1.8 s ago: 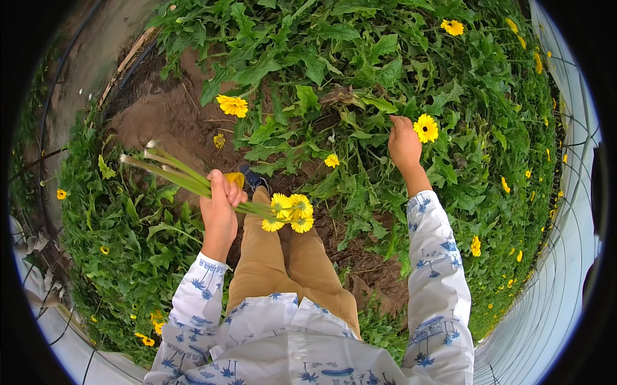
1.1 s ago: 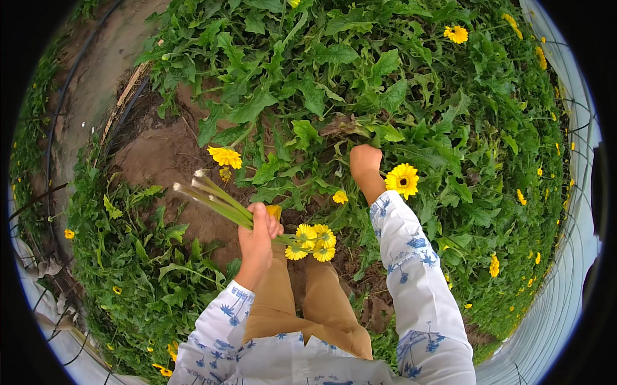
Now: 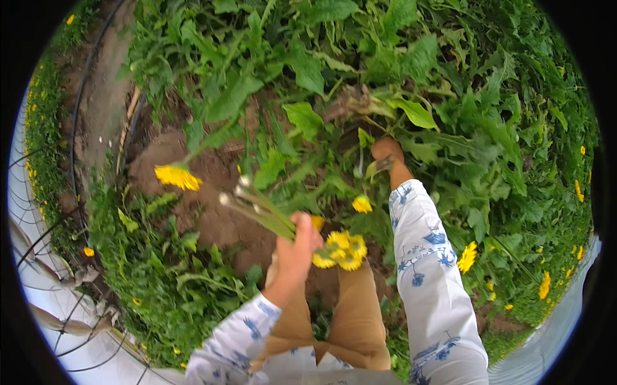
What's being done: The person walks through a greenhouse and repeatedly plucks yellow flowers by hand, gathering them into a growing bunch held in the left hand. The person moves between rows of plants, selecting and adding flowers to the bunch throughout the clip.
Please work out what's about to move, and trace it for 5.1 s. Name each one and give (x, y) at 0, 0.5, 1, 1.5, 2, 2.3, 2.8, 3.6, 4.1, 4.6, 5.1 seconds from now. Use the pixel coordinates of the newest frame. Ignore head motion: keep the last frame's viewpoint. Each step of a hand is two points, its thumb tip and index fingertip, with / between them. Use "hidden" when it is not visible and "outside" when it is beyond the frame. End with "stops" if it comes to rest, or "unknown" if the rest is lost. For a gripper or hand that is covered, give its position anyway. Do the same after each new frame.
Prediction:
bunch of yellow flowers: (301, 232) (295, 270) (159, 342) (98, 335) (80, 314) (49, 266) (22, 172) hidden hidden hidden hidden
yellow flower with stem: (468, 257) (413, 313) outside hidden hidden hidden hidden hidden hidden hidden hidden
left hand: (296, 212)/(299, 232) (304, 239)/(305, 259) (163, 351)/(162, 327) (76, 322)/(88, 326) (68, 317)/(74, 318) (41, 270)/(45, 270) unknown
right hand: (364, 146)/(369, 153) (390, 223)/(393, 213) (136, 376)/(121, 351) unknown

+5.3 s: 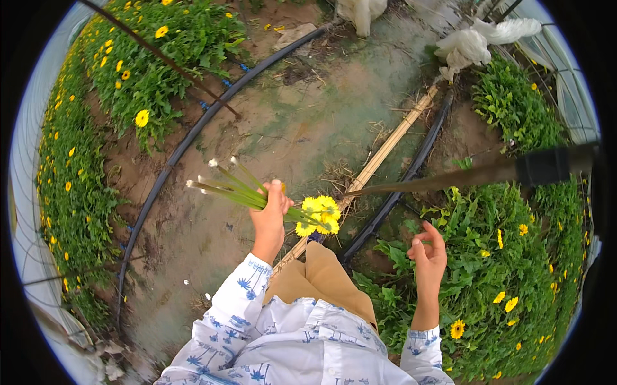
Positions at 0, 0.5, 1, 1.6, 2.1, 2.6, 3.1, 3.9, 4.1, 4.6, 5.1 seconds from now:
bunch of yellow flowers: (275, 207) (284, 109) (329, 51) (440, 70) (478, 87) (510, 85) (538, 112) (565, 171) (567, 192) (565, 200) (563, 209)
left hand: (274, 180)/(274, 200) (287, 90)/(283, 103) (338, 41)/(330, 46) (448, 71)/(442, 70) (484, 91)/(479, 88) (515, 90)/(511, 86) (544, 116)/(540, 111) (572, 179)/(569, 172) (572, 202)/(570, 194) unknown
right hand: (415, 242)/(424, 225) (337, 194)/(340, 185) (354, 129)/(364, 127) (413, 132)/(417, 138) (478, 128)/(480, 135) (508, 122)/(510, 133) (530, 144)/(531, 153) (540, 172)/(536, 181) (534, 175)/(529, 181) (533, 170)/(528, 174) (531, 175)/(525, 181)

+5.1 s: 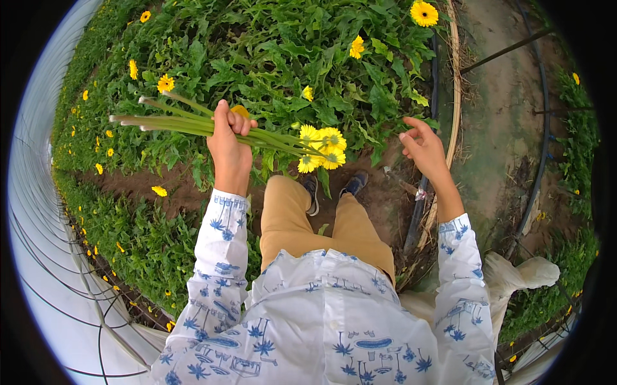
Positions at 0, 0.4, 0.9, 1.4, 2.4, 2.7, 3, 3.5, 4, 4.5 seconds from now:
bunch of yellow flowers: (239, 135) (262, 114) (328, 77) (328, 65) (331, 66) (321, 58) (297, 55) (283, 59) stops
yellow flower with stem: (423, 13) (423, 13) (423, 13) (456, 43) (386, 95) (301, 20) hidden hidden hidden hidden
yellow flower with stem: outside outside outside outside outside outside outside outside (367, 38) (409, 69)
left hand: (221, 102)/(228, 122) (241, 78)/(247, 101) (325, 54)/(327, 73) (329, 54)/(328, 64) (337, 53)/(334, 63) (327, 44)/(333, 55) (292, 42)/(300, 49) (277, 47)/(283, 54) (280, 42)/(286, 49) (283, 47)/(288, 54)
right hand: (402, 136)/(405, 120) (402, 112)/(403, 99) (403, 86)/(401, 79) (412, 50)/(412, 51) (396, 74)/(395, 75) (334, 52)/(337, 51) (302, 37)/(298, 34) (316, 2)/(318, 3) (321, 43)/(324, 43) (325, 51)/(331, 51)

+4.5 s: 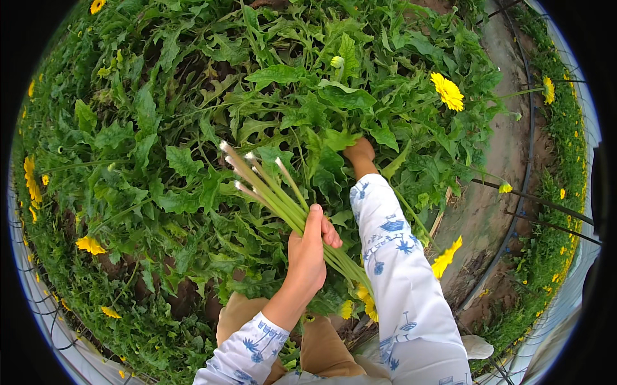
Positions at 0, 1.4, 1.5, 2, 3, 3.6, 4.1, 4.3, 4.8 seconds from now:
bunch of yellow flowers: (313, 231) (336, 254) (328, 247) (323, 243) (314, 224) (329, 202) (309, 204) (315, 211) (319, 229)
yellow flower with stem: (446, 257) (399, 331) (402, 311) (510, 347) hidden hidden hidden hidden hidden
yellow flower with stem: (446, 90) (446, 90) (446, 90) (446, 90) (446, 90) (450, 154) (440, 205) (455, 211) (429, 310)
left hand: (313, 206)/(321, 231) (348, 215)/(348, 235) (334, 207)/(337, 228) (323, 198)/(331, 217) (308, 184)/(320, 211) (323, 165)/(335, 193) (311, 179)/(324, 204) (314, 183)/(327, 209) (312, 178)/(318, 211)
right hand: (338, 146)/(345, 144) (497, 205)/(498, 197) unknown

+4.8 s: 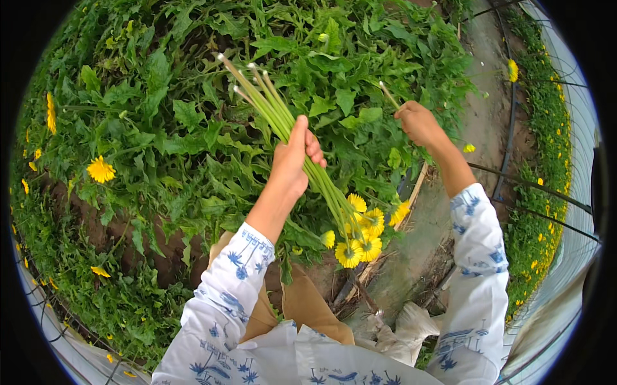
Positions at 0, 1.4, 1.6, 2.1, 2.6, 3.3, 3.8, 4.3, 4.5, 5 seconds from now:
bunch of yellow flowers: (306, 159) (199, 321) (158, 314) (105, 296) (110, 278) (117, 274) (109, 280) (103, 279) (92, 265) (75, 218)
yellow flower with stem: (100, 271) (100, 271) (100, 271) (100, 271) (107, 234) (111, 286) hidden hidden hidden hidden
left hand: (302, 118)/(305, 143) (171, 306)/(186, 311) (135, 300)/(146, 306) (91, 293)/(97, 296) (100, 271)/(105, 274) (106, 267)/(112, 270) (100, 271)/(105, 265) (84, 260)/(92, 265) (77, 246)/(84, 251) (66, 196)/(70, 204)
right hand: (400, 114)/(397, 118) (281, 286)/(280, 273) (230, 270)/(228, 262) (146, 225)/(148, 223) (154, 180)/(151, 186) (147, 216)/(146, 223) (109, 272)/(112, 274) (125, 253)/(126, 245) (120, 209)/(117, 201) (143, 105)/(150, 95)

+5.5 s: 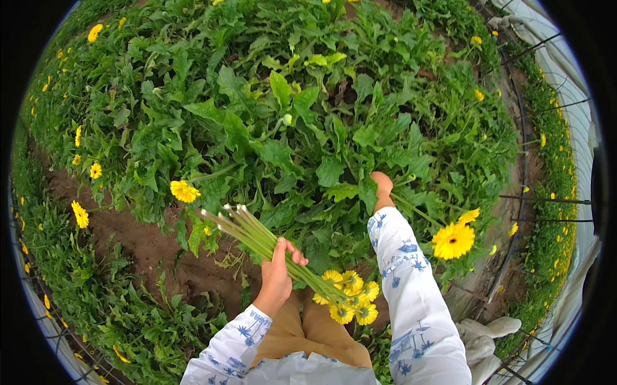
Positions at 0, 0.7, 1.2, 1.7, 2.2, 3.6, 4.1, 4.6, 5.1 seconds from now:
bunch of yellow flowers: (289, 264) (326, 273) (352, 284) (257, 293) (123, 247) (220, 124) (234, 96) (222, 87) (207, 99)
yellow flower with stem: (453, 241) (396, 228) (471, 352) hidden hidden hidden hidden hidden hidden
yellow flower with stem: outside outside outside outside outside outside outside (343, 74) (342, 113)
left hand: (274, 239)/(283, 252) (320, 247)/(326, 258) (358, 258)/(365, 253) (239, 260)/(258, 268) (108, 213)/(116, 227) (193, 93)/(197, 101) (228, 77)/(230, 83) (226, 75)/(229, 81) (214, 89)/(217, 95)
right hand: (357, 174)/(358, 180) (366, 219)/(367, 221) (394, 277)/(395, 277) (293, 275)/(291, 272) (264, 220)/(265, 213) (312, 115)/(316, 105) (300, 37)/(300, 29) (313, 63)/(313, 64) (297, 82)/(301, 84)

